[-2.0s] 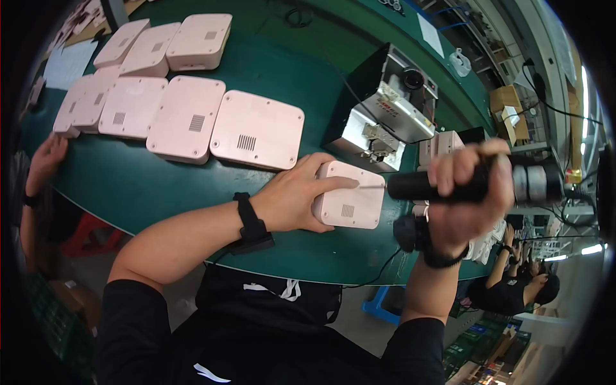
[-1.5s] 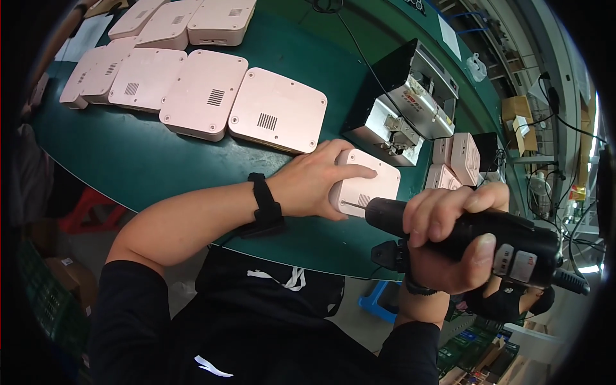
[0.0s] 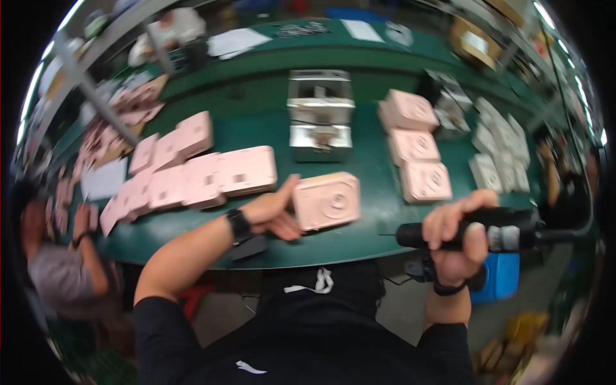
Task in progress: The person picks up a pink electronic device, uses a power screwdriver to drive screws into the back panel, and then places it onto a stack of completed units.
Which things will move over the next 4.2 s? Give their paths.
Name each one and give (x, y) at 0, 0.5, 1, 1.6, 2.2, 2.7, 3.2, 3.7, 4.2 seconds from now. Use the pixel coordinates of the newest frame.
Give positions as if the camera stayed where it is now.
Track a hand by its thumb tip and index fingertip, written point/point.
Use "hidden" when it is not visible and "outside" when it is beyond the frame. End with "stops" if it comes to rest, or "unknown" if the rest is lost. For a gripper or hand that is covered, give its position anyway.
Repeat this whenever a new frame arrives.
black power screwdriver: (469, 232) (481, 254) (480, 259) (482, 243) (475, 214) (423, 142) (347, 84) (372, 102) (346, 85)
pink electronic device: (326, 201) (353, 216) (425, 149) (433, 147) (433, 147) (433, 147) hidden hidden hidden
pink electronic device: (246, 170) (246, 170) (246, 170) (252, 172) (306, 205) (323, 198) (318, 196) (318, 196) hidden
left hand: (297, 179)/(304, 209) (341, 244)/(361, 207) (424, 167)/(438, 139) (306, 191)/(297, 154) (297, 230)/(305, 190) (308, 227)/(318, 184) (304, 223)/(314, 184) (303, 223)/(314, 184) unknown
right hand: (481, 230)/(473, 205) (478, 241)/(482, 237) (478, 247)/(481, 242) (494, 228)/(491, 221) (485, 197)/(478, 196) (449, 123)/(426, 116) (338, 57)/(337, 67) (381, 69)/(362, 79) (339, 56)/(334, 68)

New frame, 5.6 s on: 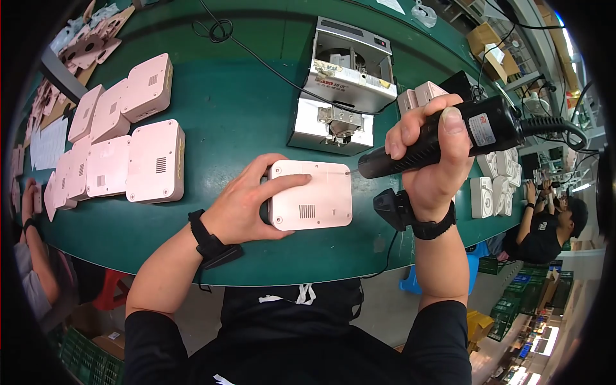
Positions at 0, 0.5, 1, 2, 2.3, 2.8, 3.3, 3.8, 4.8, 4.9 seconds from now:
black power screwdriver: (441, 139) (440, 78) (431, 116) (453, 85) (447, 101) (425, 99) (422, 121) (421, 124) (455, 196) (451, 196)
pink electronic device: (310, 195) (311, 196) (309, 194) (343, 193) (343, 193) (344, 194) (346, 191) (342, 194) (304, 182) (306, 183)
left hand: (286, 226)/(309, 180) (285, 227)/(309, 181) (287, 227)/(309, 181) (320, 224)/(346, 181) (322, 223)/(349, 180) (322, 223)/(349, 180) (324, 222)/(348, 179) (318, 224)/(344, 181) (281, 215)/(303, 169) (282, 215)/(305, 168)
right hand: (453, 115)/(429, 107) (470, 38)/(429, 35) (470, 79)/(420, 69) (483, 50)/(448, 43) (479, 60)/(432, 49) (455, 59)/(408, 56) (454, 91)/(412, 83) (463, 96)/(419, 85) (507, 188)/(468, 151) (502, 190)/(465, 154)

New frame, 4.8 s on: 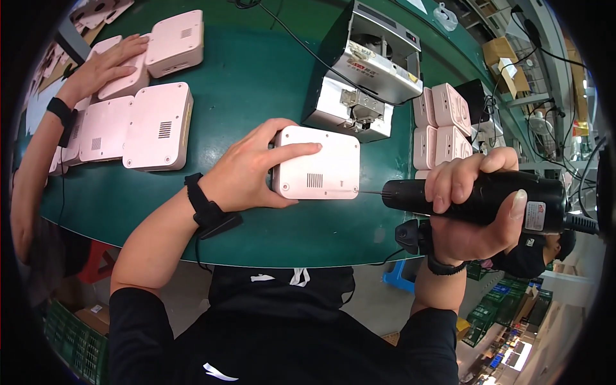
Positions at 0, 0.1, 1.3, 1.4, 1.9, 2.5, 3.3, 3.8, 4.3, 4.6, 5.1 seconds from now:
black power screwdriver: (476, 199) (472, 199) (462, 197) (461, 201) (490, 128) (468, 193) (487, 166) (468, 136) (394, 236) (392, 230) (475, 224)
left hand: (287, 196)/(319, 150) (289, 196)/(321, 150) (288, 195)/(322, 149) (288, 196)/(321, 149) (292, 198)/(322, 154) (292, 197)/(322, 151) (297, 199)/(326, 154) stops
right hand: (524, 200)/(492, 160) (519, 202)/(489, 162) (501, 202)/(472, 164) (498, 205)/(470, 167) (528, 111)/(504, 89) (543, 192)/(497, 144) (539, 162)/(501, 119) (532, 113)/(483, 86) (444, 286)/(403, 166) (438, 286)/(396, 165) (524, 259)/(503, 188)

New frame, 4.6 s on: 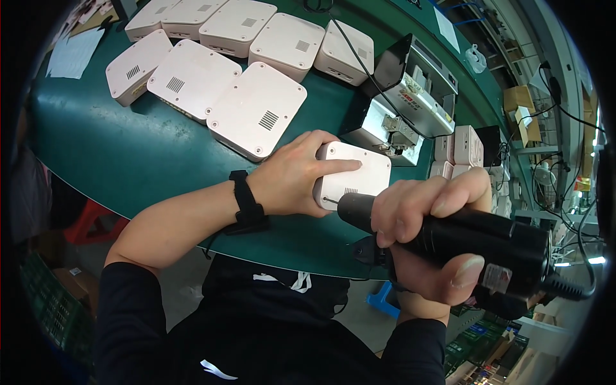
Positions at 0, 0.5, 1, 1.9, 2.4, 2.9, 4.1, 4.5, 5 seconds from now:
black power screwdriver: (448, 238) (487, 249) (538, 237) (482, 239) (305, 177) (310, 194) (440, 273) (485, 248) (504, 137)
pink electronic device: (353, 176) (354, 181) (355, 179) (384, 212) (376, 214) (454, 235) (478, 242) hidden hidden
pink electronic device: (257, 110) (257, 110) (257, 110) (257, 110) (257, 110) (257, 110) (264, 109) (332, 207) (345, 187)
left hand: (327, 204)/(360, 165) (323, 206)/(359, 168) (322, 207)/(357, 166) (355, 228)/(355, 195) (303, 258)/(302, 236) (294, 255)/(296, 240) (291, 164)/(281, 105) (308, 240)/(352, 206) (315, 216)/(352, 167)
right hand: (489, 269)/(446, 191) (522, 280)/(511, 224) (564, 276)/(570, 222) (504, 217)/(475, 200) (341, 239)/(390, 196) (438, 255)/(471, 223) (451, 289)/(445, 250) (500, 263)/(498, 225) (520, 110)/(503, 107)

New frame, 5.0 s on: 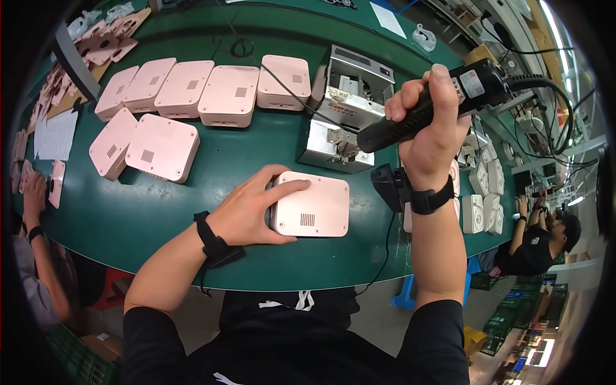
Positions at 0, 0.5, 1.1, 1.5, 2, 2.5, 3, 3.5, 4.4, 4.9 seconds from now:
black power screwdriver: (433, 106) (434, 146) (428, 159) (432, 111) (404, 136) (410, 142) (428, 124) (369, 131) (432, 115) (444, 178)
right hand: (437, 72)/(423, 77) (447, 117)/(430, 115) (443, 135)/(429, 129) (447, 78)/(426, 78) (424, 105)/(400, 103) (436, 113)/(411, 109) (457, 88)/(427, 85) (399, 96)/(359, 87) (459, 84)/(433, 77) (480, 147)/(448, 137)

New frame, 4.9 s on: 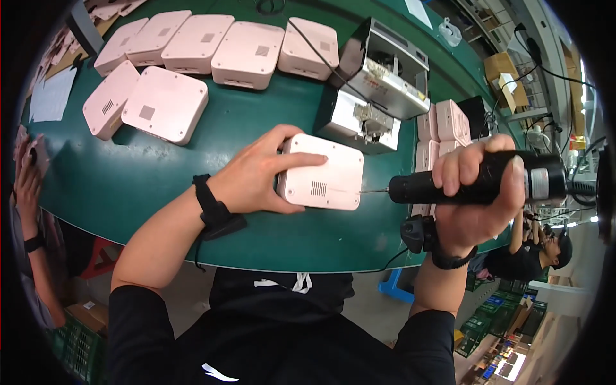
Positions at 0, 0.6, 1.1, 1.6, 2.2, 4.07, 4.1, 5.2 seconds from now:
black power screwdriver: (478, 181) (455, 208) (486, 129) (467, 197) (450, 231) (450, 219) (442, 220) (477, 280)
pink electronic device: (321, 172) (322, 174) (322, 176) (323, 170) (334, 184) (325, 174) (323, 173) (327, 200)
right hand: (518, 159)/(488, 142) (488, 207)/(463, 183) (520, 114)/(493, 96) (524, 190)/(488, 154) (475, 247)/(461, 189) (542, 225)/(490, 152) (534, 242)/(482, 157) (527, 317)/(521, 259)

